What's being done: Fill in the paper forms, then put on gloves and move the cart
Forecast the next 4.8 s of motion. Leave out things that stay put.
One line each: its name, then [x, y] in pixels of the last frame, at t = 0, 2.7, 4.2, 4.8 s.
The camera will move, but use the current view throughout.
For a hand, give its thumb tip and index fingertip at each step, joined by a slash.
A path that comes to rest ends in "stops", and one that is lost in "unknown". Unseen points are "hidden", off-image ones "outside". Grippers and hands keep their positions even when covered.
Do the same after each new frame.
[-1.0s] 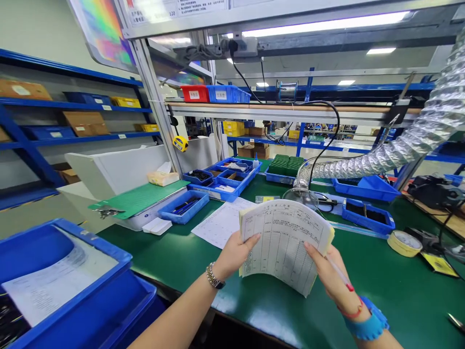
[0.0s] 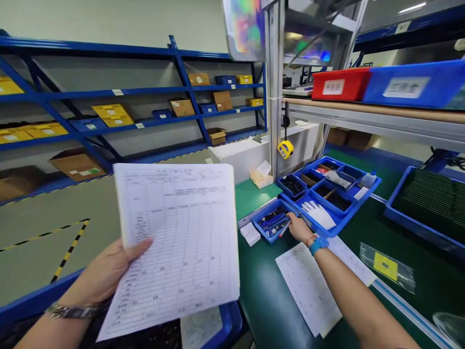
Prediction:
stack of paper forms: [178, 247] [265, 198] hidden [246, 200]
green clipboard: [253, 197] [230, 214] hidden [230, 209]
yellow tissue pack: [261, 177] [261, 177] [316, 257] [252, 183]
left hand: [156, 240]/[159, 232] [219, 209]/[219, 207] unknown
right hand: [289, 225]/[286, 219] [283, 188]/[282, 187] [315, 278]/[311, 276] [267, 212]/[266, 199]

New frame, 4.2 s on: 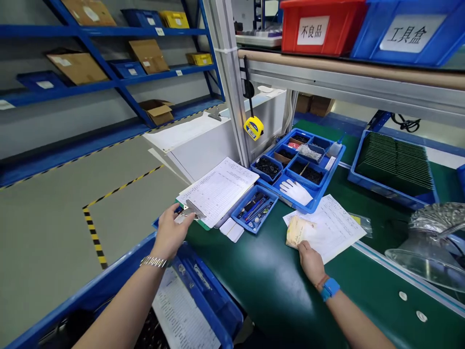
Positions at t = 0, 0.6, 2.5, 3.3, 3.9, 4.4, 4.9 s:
yellow tissue pack: [299, 232] [222, 172] stops
loose printed paper sheets: [331, 228] [331, 228] [318, 273] [335, 287] [357, 279] stops
white glove: [296, 191] [296, 191] [296, 188] [336, 245] [324, 248] [319, 255] [301, 253]
right hand: [302, 252]/[298, 249] [246, 204]/[243, 190] [301, 192]/[301, 194] [312, 250]/[313, 248] [318, 259]/[312, 261] [320, 286]/[317, 296] [301, 284]/[308, 291]

